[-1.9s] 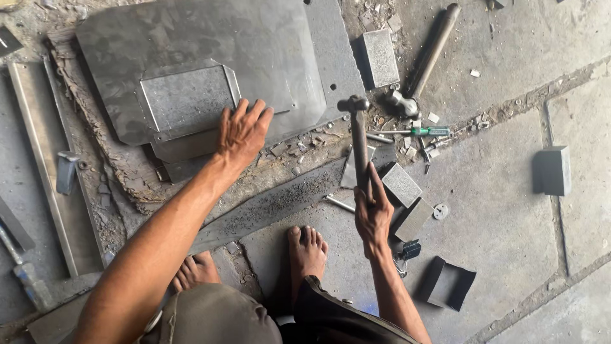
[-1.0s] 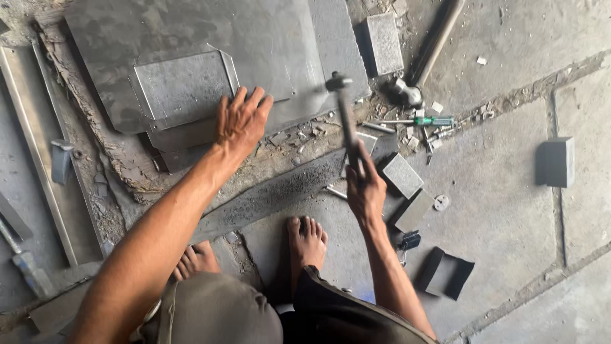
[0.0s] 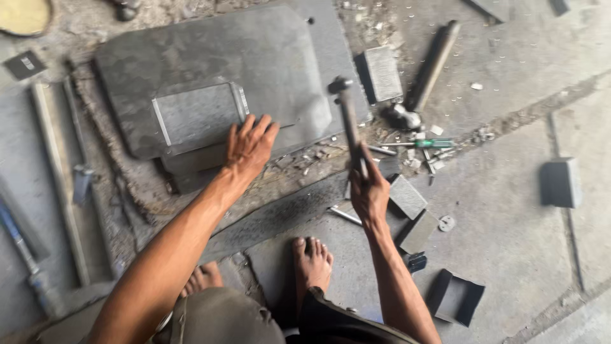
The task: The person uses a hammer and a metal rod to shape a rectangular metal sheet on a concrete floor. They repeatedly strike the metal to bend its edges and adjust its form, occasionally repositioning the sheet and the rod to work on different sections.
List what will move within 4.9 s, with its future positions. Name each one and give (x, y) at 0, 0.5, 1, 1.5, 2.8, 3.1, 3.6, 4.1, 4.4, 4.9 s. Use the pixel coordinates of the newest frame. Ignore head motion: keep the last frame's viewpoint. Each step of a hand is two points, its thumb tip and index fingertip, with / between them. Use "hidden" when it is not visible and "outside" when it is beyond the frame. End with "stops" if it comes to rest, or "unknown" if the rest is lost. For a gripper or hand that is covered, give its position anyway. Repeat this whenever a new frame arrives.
metal sheet with rectangular cutout: (212, 84) (212, 84) (212, 84) (212, 84) (212, 84) (212, 84) (212, 84) (225, 111) (116, 107) (116, 107)
small wooden-handled hammer: (352, 132) (346, 124) (342, 111) (339, 126) (226, 154) (311, 194) (338, 239) stops
thin metal punch rod: (350, 218) (350, 218) (350, 218) (350, 218) (350, 218) (350, 218) (350, 218) (376, 220) (346, 197) (276, 144)
left hand: (262, 131)/(273, 121) (264, 133)/(273, 123) (263, 132)/(273, 122) (253, 146)/(257, 118) (206, 159)/(138, 124) (204, 163)/(148, 127) (202, 163)/(212, 149) (209, 186)/(213, 175) (291, 227)/(290, 204) (279, 136)/(278, 131)
right hand: (352, 166)/(363, 140) (346, 159)/(358, 133) (346, 146)/(355, 115) (342, 162)/(351, 133) (254, 182)/(245, 158) (323, 221)/(330, 205) (365, 259)/(366, 253) (370, 225)/(370, 214) (358, 216)/(357, 206) (344, 260)/(353, 245)

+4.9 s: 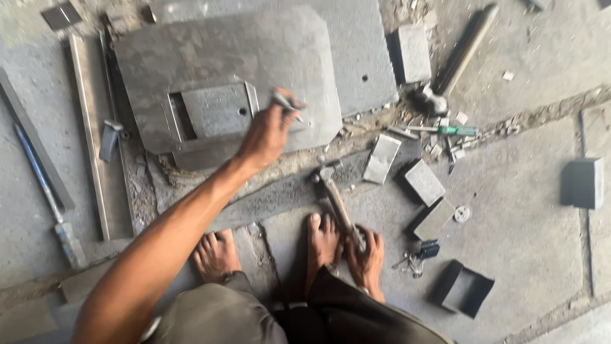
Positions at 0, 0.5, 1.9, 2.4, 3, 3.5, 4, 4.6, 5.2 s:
small wooden-handled hammer: (344, 215) (343, 218) (303, 147) (352, 218) (372, 232) (368, 235) (371, 257) hidden hidden
thin metal punch rod: (289, 108) (307, 110) (237, 101) (245, 104) (271, 211) (257, 239) stops
left hand: (294, 107)/(293, 103) (311, 115)/(311, 111) (238, 104)/(242, 95) (251, 107)/(258, 105) (259, 207)/(272, 198) (265, 204)/(261, 204) (253, 224)/(262, 211) (116, 186)/(88, 169) (121, 188)/(86, 172)
right hand: (349, 239)/(358, 225) (346, 242)/(356, 230) (337, 198)/(340, 158) (352, 251)/(359, 233) (375, 261)/(384, 249) (376, 253)/(383, 245) (381, 270)/(385, 264) (356, 184)/(356, 174) (6, 3)/outside

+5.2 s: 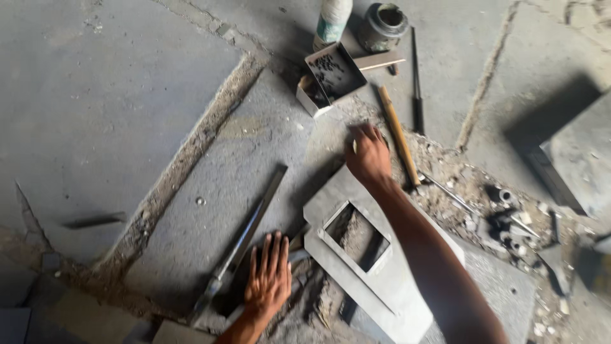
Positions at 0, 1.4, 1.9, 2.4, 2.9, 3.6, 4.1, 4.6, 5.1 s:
metal sheet with rectangular cutout: (384, 253) (384, 253) (384, 253) (380, 233) (373, 204) (360, 258) (353, 254) (355, 220) (347, 216)
black tray of rivets: (336, 73) outside outside outside stops
left hand: (291, 264)/(285, 239) outside outside (343, 325)/(337, 303) (373, 268)/(379, 262) (374, 332)/(389, 332) (372, 332)/(386, 330) (388, 285)/(414, 283) (388, 282)/(418, 262)
right hand: (350, 144)/(350, 129) outside outside outside outside outside/(398, 328) (401, 343)/(394, 331) outside/(438, 340) outside

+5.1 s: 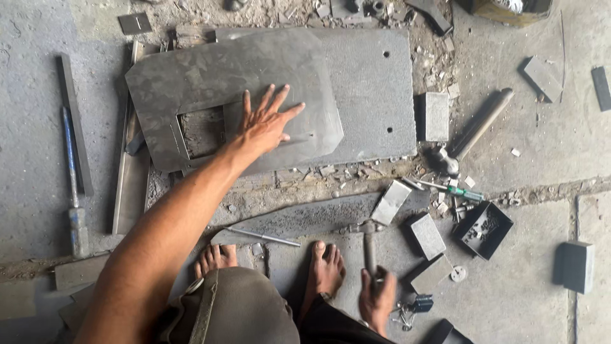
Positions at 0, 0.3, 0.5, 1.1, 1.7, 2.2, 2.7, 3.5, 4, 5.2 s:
small wooden-handled hammer: (370, 263) (367, 231) (342, 180) (344, 174) (453, 293) (450, 266) (339, 181) (478, 284) (478, 282) (370, 182)
left hand: (284, 137)/(302, 104) (282, 141)/(300, 105) (283, 145)/(300, 107) (285, 144)/(300, 104) (283, 144)/(298, 104) (280, 141)/(296, 101) (284, 143)/(300, 103) (283, 138)/(298, 99) (279, 139)/(295, 98) (291, 150)/(307, 111)
right hand: (364, 268)/(379, 264) (357, 246)/(363, 236) (341, 207)/(350, 200) (347, 205)/(351, 195) (372, 234)/(367, 223) (362, 219)/(363, 206) (348, 211)/(357, 203) (390, 217)/(379, 211) (390, 220)/(385, 208) (361, 219)/(362, 223)

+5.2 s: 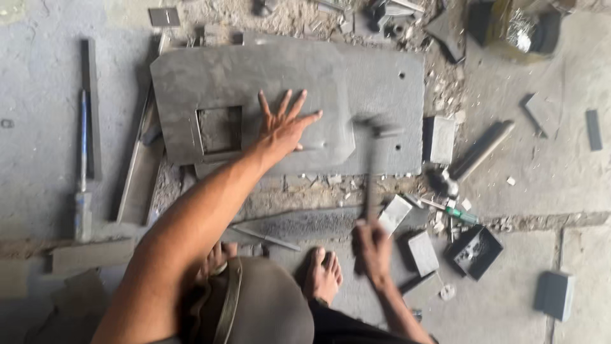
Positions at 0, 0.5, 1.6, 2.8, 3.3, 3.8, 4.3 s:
metal sheet with rectangular cutout: (253, 105) (253, 105) (289, 97) (291, 156) (285, 153) (261, 130) (258, 131)
small wooden-handled hammer: (370, 186) (358, 195) (367, 225) (381, 224) stops
left hand: (297, 147)/(317, 110) (295, 142)/(318, 107) (309, 108)/(302, 106) (309, 218)/(319, 182) (310, 227)/(316, 189) (307, 220)/(311, 172) (308, 228)/(316, 180)
right hand: (359, 222)/(359, 226) (357, 219)/(360, 220) (355, 240)/(354, 254) (483, 259)/(486, 259) (479, 252)/(481, 256) (478, 254)/(469, 252) (328, 184)/(325, 182)

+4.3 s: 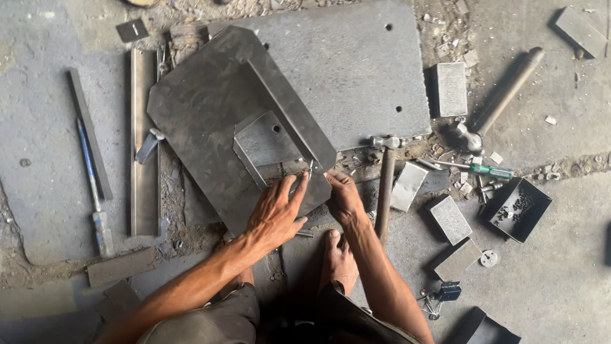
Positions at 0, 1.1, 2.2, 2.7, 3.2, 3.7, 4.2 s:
metal sheet with rectangular cutout: (239, 132) (237, 131) (226, 96) stops
small wooden-handled hammer: (386, 191) (386, 191) (384, 195) (352, 183) (403, 200) (497, 298) (505, 300)
left hand: (305, 221)/(304, 172) (302, 223)/(301, 172) (303, 165)/(304, 94) stops
right hand: (327, 173)/(323, 171) (321, 172)/(316, 174) (371, 230)/(388, 207) (352, 221)/(367, 194) (369, 239)/(399, 223) (408, 248)/(408, 235) (404, 244)/(415, 223)

